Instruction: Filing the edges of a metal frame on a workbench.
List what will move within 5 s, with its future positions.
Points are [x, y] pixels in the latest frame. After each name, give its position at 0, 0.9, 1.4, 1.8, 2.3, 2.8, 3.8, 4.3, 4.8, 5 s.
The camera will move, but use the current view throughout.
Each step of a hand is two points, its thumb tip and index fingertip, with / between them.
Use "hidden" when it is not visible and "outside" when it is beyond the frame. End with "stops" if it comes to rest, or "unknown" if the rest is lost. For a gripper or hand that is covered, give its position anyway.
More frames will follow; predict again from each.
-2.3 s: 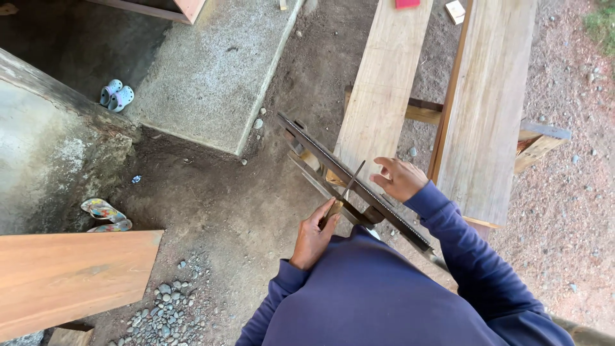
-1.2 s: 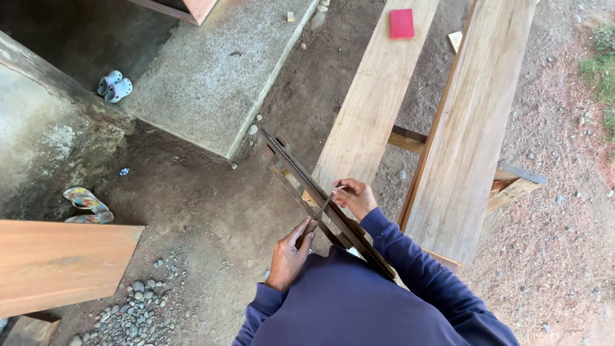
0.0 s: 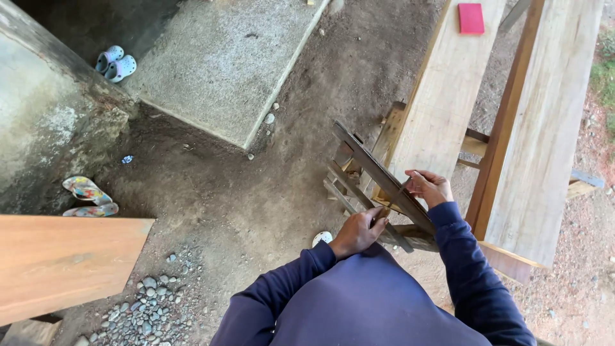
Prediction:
slim metal file with wooden handle: [392, 200] [387, 204] [389, 206] [391, 200] [394, 198] [406, 207] [404, 208] stops
left hand: [386, 220]/[384, 209] [386, 226]/[382, 209] [396, 228]/[393, 212] [395, 227]/[391, 211] [401, 225]/[397, 209] [408, 236]/[403, 220] [411, 235]/[410, 218] [409, 240]/[407, 223] stops
right hand: [414, 172]/[407, 173] [399, 170]/[395, 172] [400, 169]/[395, 170] [398, 168]/[392, 170] [401, 164]/[395, 166] [416, 175]/[409, 176] [414, 169]/[412, 168] stops

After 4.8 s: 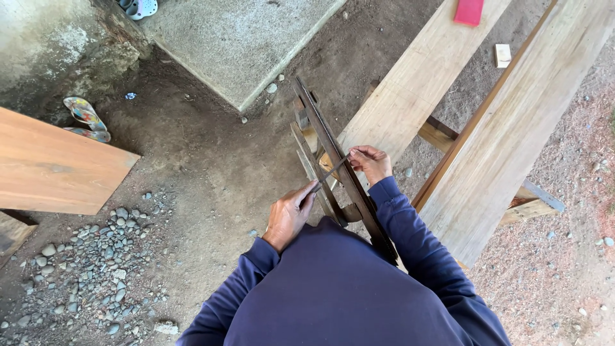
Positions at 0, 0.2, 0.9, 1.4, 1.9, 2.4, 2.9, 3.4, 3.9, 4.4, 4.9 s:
slim metal file with wooden handle: [324, 179] [324, 179] [324, 175] [325, 174] [317, 180] [320, 176] [320, 177] [321, 177] [325, 174] [321, 176] [333, 167]
left hand: [313, 197]/[316, 181] [312, 197]/[313, 181] [310, 194]/[313, 179] [310, 195]/[313, 179] [304, 198]/[308, 181] [308, 196]/[312, 178] [306, 197]/[310, 179] [307, 199]/[310, 180] [312, 195]/[315, 176] [305, 197]/[310, 181] [321, 186]/[325, 170]
right hand: [353, 151]/[351, 149] [353, 151]/[350, 148] [354, 149]/[350, 146] [353, 152]/[351, 149] [346, 155]/[344, 153] [349, 152]/[347, 150] [347, 153]/[345, 150] [347, 154]/[346, 151] [353, 149]/[350, 147] [349, 151]/[347, 149] [361, 140]/[359, 140]

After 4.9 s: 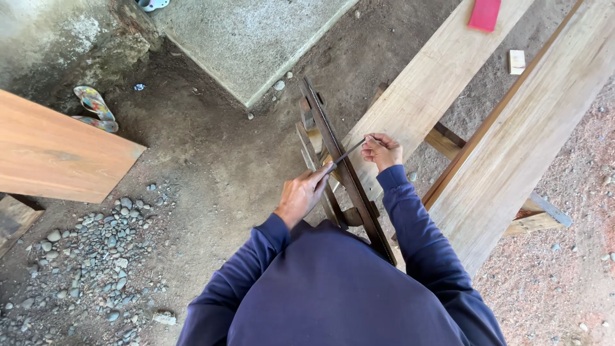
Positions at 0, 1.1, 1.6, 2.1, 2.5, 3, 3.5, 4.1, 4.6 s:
slim metal file with wooden handle: [339, 161] [325, 171] [324, 173] [324, 172] [323, 172] [322, 171] [320, 171] [320, 171] [329, 165]
left hand: [326, 178]/[331, 162] [311, 193]/[314, 176] [310, 194]/[314, 177] [309, 193]/[313, 176] [308, 192]/[312, 175] [307, 190]/[311, 174] [307, 190]/[310, 175] [306, 187]/[309, 174] [314, 183]/[319, 167]
right hand: [368, 136]/[366, 136] [355, 146]/[353, 145] [353, 149]/[352, 146] [352, 149]/[351, 146] [351, 149]/[350, 147] [352, 147]/[350, 145] [350, 148]/[350, 147] [350, 149]/[349, 148] [358, 142]/[357, 143]

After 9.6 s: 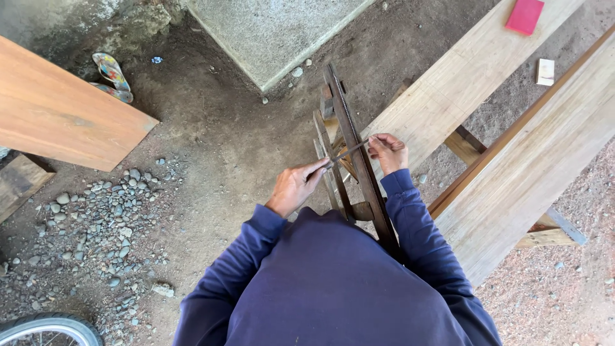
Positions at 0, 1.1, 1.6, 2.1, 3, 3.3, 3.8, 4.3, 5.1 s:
slim metal file with wooden handle: [338, 158] [348, 151] [346, 152] [348, 150] [350, 150] [351, 150] [350, 151] [342, 154] [340, 157]
left hand: [321, 173]/[328, 162] [332, 165]/[337, 154] [331, 167]/[338, 155] [333, 165]/[338, 154] [335, 162]/[341, 150] [337, 162]/[342, 149] [335, 163]/[340, 151] [327, 169]/[333, 156] [325, 171]/[330, 159]
right hand: [371, 138]/[371, 136] [380, 132]/[380, 131] [380, 132]/[380, 131] [381, 131]/[381, 130] [386, 131]/[385, 128] [387, 131]/[385, 129] [386, 132]/[384, 130] [379, 135]/[377, 133] [376, 138]/[374, 134]

